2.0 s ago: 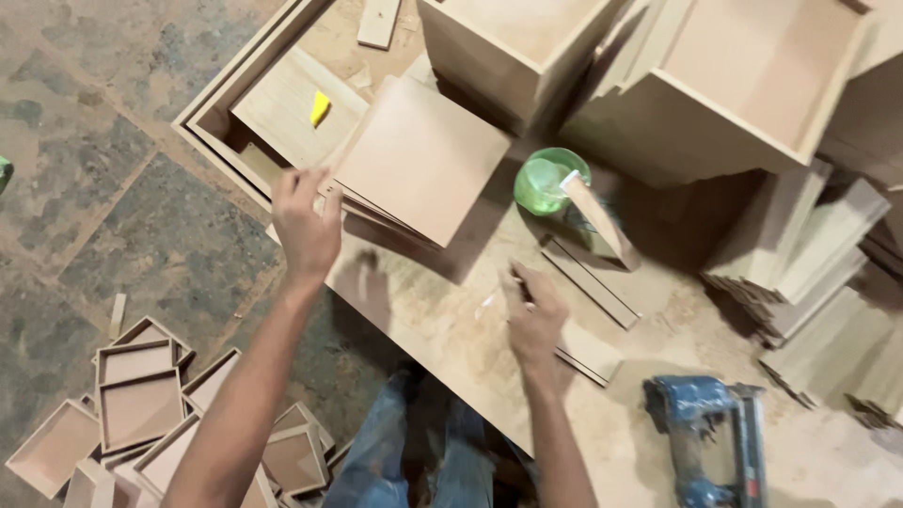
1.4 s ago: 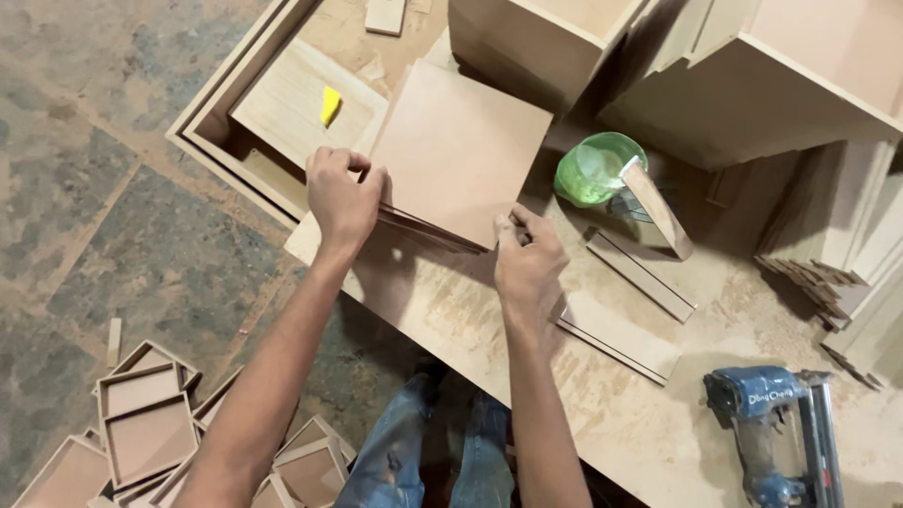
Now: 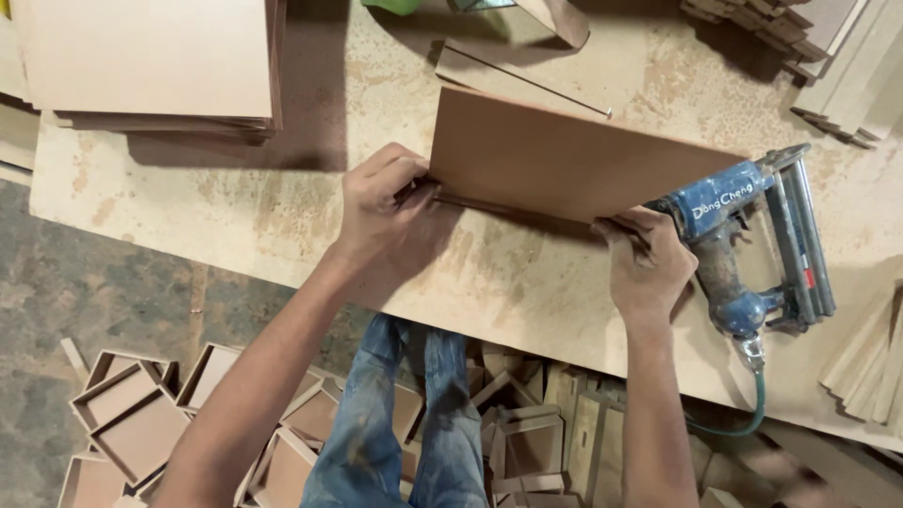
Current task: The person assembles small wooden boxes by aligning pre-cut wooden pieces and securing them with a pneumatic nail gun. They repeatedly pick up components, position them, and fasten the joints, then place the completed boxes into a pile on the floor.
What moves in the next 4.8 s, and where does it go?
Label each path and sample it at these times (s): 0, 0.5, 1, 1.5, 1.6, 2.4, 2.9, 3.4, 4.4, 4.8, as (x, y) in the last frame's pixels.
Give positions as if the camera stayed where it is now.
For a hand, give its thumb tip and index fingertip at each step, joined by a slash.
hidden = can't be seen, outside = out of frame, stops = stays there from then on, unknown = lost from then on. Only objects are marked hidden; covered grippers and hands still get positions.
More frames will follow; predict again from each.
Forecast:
thin brown MDF panel: (564, 162) (552, 174) (552, 199) (550, 219) (559, 223) (533, 204) (528, 219) (544, 179) hidden hidden
grooved pale wooden slat: (519, 216) (516, 186) (513, 162) (510, 175) (517, 174) (511, 178) (509, 181) (513, 144) hidden hidden
grooved pale wooden slat: (522, 82) (522, 82) (522, 82) (522, 82) (522, 82) (522, 82) (522, 82) (533, 2) hidden (820, 160)
left hand: (434, 184)/(432, 170) (436, 189)/(432, 175) (435, 200)/(432, 183) (443, 211)/(437, 189) (441, 213)/(439, 191) (414, 197)/(425, 182) (416, 203)/(424, 184) (401, 179)/(399, 142) (732, 289)/(897, 224) (664, 172)/(734, 64)
right hand: (615, 224)/(623, 210) (606, 223)/(621, 216) (613, 227)/(620, 214) (615, 242)/(617, 219) (613, 242)/(619, 220) (595, 233)/(608, 212) (594, 230)/(601, 214) (578, 67)/outside outside/(840, 201) (710, 170)/(728, 124)

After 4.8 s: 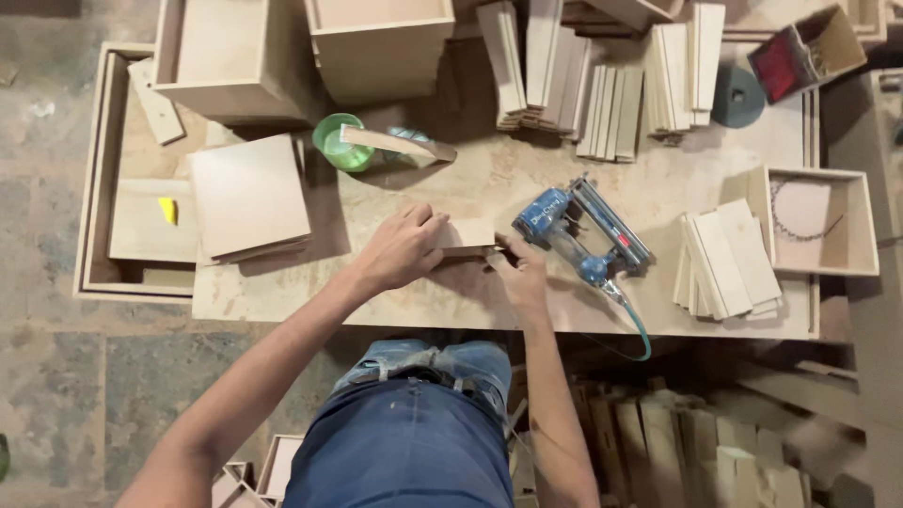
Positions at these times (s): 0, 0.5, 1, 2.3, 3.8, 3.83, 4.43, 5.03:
grooved pale wooden slat: (444, 234) (441, 239) (429, 239) (439, 237) (421, 235) (421, 239) (404, 251) (404, 251)
long grooved wooden slat: (543, 49) (543, 49) (543, 49) (543, 49) (536, 43) (535, 48) (568, 124) (431, 131)
long grooved wooden slat: (707, 56) (707, 56) (707, 56) (707, 56) (707, 56) (707, 56) (707, 56) (680, 76)
left hand: (437, 252)/(444, 216) (436, 258)/(444, 221) (433, 256)/(445, 222) (441, 233)/(431, 231) (456, 235)/(450, 241) (459, 236)/(452, 241) (501, 227)/(510, 180) (451, 182)/(419, 139)
right hand: (490, 253)/(490, 234) (480, 258)/(478, 245) (479, 258)/(477, 246) (512, 251)/(509, 242) (512, 99)/(540, 101) (511, 98)/(539, 101) (570, 173)/(558, 186) (654, 111)/(678, 117)

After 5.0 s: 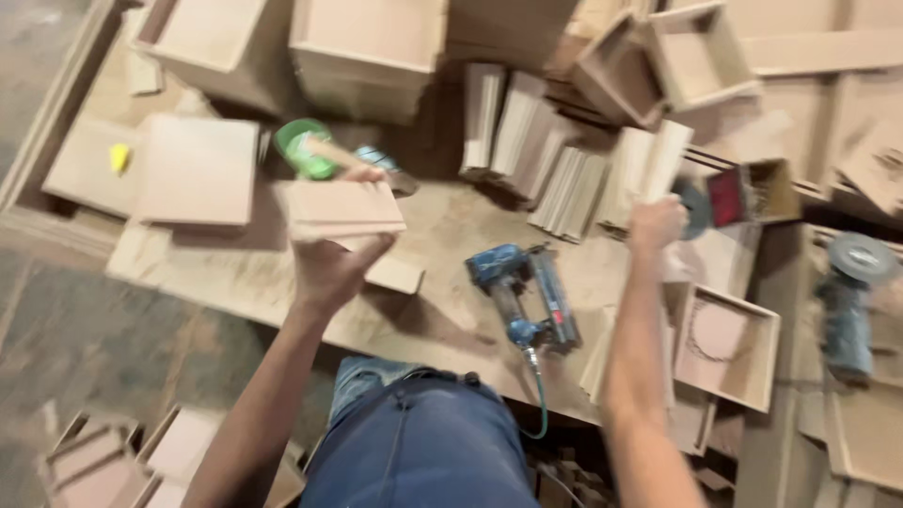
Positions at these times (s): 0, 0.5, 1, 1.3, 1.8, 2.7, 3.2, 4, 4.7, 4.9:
grooved pale wooden slat: (378, 271) (378, 271) (378, 271) (378, 271) (378, 271) (378, 271) (378, 271) (355, 293) stops
long grooved wooden slat: (343, 209) (103, 293) (111, 288) (165, 271) (217, 253) (236, 259) (235, 258) (227, 260) (233, 263) (234, 262)
long grooved wooden slat: (665, 162) (663, 159) (457, 322) (403, 316) (414, 346) (456, 343) (427, 323) (421, 313) (408, 318) (402, 314)
left hand: (392, 232)/(367, 182) (220, 284)/(175, 252) (235, 290)/(208, 250) (264, 287)/(257, 253) (287, 285)/(291, 254) (287, 295)/(294, 260) (288, 296)/(296, 260) (294, 298)/(304, 259) (296, 294)/(311, 262) (297, 284)/(317, 260)
right hand: (635, 186)/(657, 198) (651, 189)/(677, 196) (490, 325)/(507, 302) (420, 324)/(438, 301) (413, 359)/(434, 332) (431, 354)/(436, 333) (399, 334)/(415, 302) (398, 332)/(405, 311) (389, 334)/(391, 301) (395, 331)/(395, 301)

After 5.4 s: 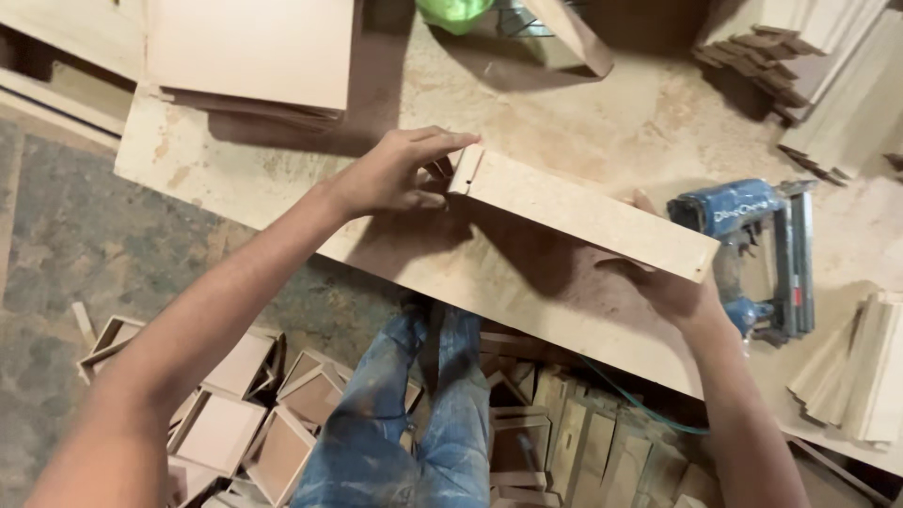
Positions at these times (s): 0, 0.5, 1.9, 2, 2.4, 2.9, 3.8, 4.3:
thin brown MDF panel: hidden hidden (585, 207) (581, 199) (516, 178) (511, 119) (513, 104) (538, 91)
grooved pale wooden slat: (586, 214) (567, 228) (579, 217) (577, 216) (586, 220) (531, 173) (519, 203) (574, 228)
long grooved wooden slat: (463, 171) (455, 203) (466, 189) (465, 182) (523, 55) outside outside outside
long grooved wooden slat: (705, 260) (703, 289) (702, 280) (701, 274) hidden hidden hidden hidden
left hand: (436, 192)/(477, 137) (447, 131)/(514, 155) (441, 207)/(448, 163) (447, 195)/(451, 160) (466, 170)/(471, 174) (479, 174)/(483, 161) (505, 220)/(517, 207) (516, 231)/(524, 223)
right hand: (604, 261)/(613, 220) (732, 212)/(632, 188) (617, 262)/(631, 216) (613, 257)/(624, 217) (581, 280)/(617, 236) (553, 217)/(575, 180) (568, 240)/(576, 222) (695, 217)/(712, 166)

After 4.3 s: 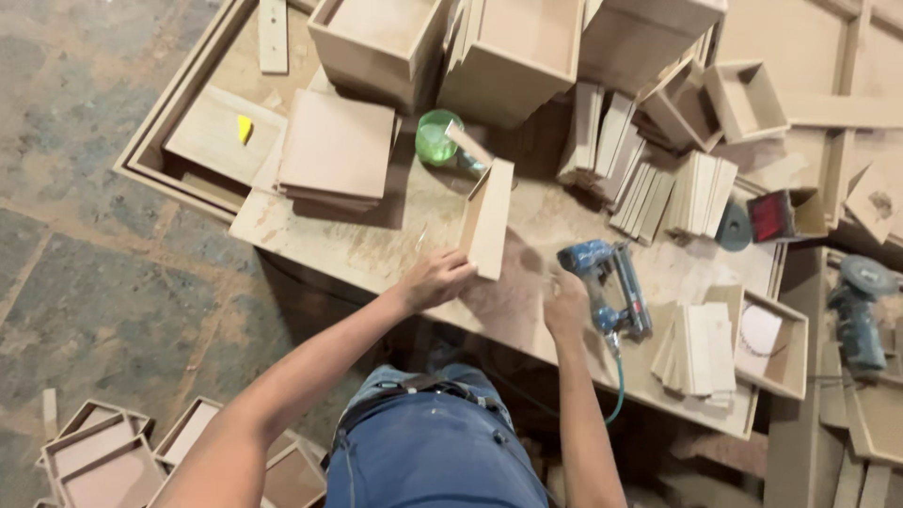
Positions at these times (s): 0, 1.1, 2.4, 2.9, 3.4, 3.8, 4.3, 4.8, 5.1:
grooved pale wooden slat: (492, 219) (492, 219) (492, 214) (488, 214) (488, 209) (500, 203) (508, 232) (472, 214) (467, 220)
blue pneumatic nail gun: (607, 285) (530, 310) (524, 296) (529, 295) (551, 274) (573, 290) (590, 290) stops
left hand: (467, 279)/(471, 271) (457, 275)/(463, 273) (461, 269)/(461, 268) (459, 269)/(459, 267) (492, 253)/(473, 222) (492, 234)/(483, 196) (484, 242)/(503, 209) (470, 221)/(498, 216) (462, 225)/(481, 206)
right hand: (552, 290)/(552, 263) (531, 341)/(532, 327) (541, 330)/(543, 316) (546, 333)/(553, 322) (550, 304)/(570, 288) (546, 308)/(569, 279) (566, 259)/(563, 228) (528, 263)/(526, 242) (513, 271)/(513, 256)

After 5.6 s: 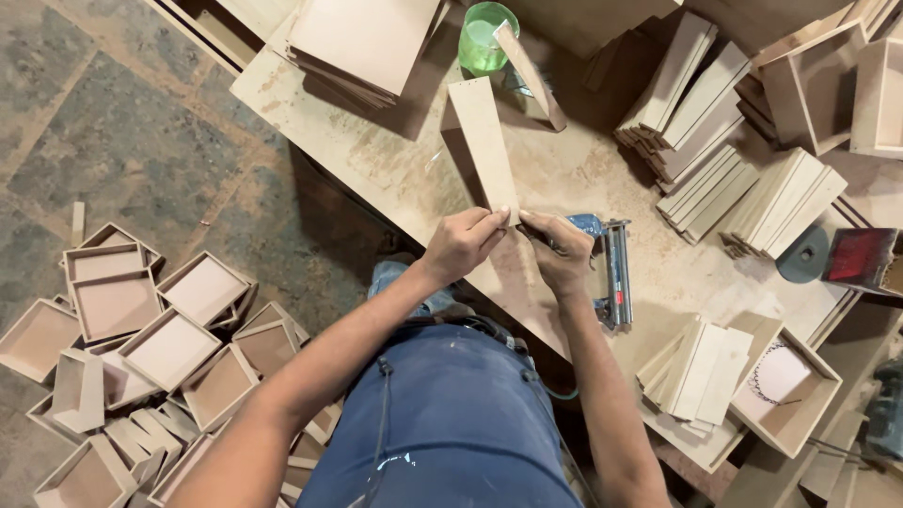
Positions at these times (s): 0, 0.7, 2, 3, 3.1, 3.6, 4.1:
long grooved wooden slat: (454, 138) (459, 134) (452, 115) (446, 115) stops
blue pneumatic nail gun: (595, 268) (595, 268) (624, 269) (566, 262) (566, 259) (576, 259) (574, 257)
left hand: (503, 229)/(508, 209) (505, 227)/(510, 210) (496, 210)/(502, 202) (494, 207)/(498, 202) stops
right hand: (525, 230)/(525, 212) (521, 232)/(529, 211) (611, 282)/(614, 284) (564, 293)/(566, 280) (565, 293)/(569, 281) stops

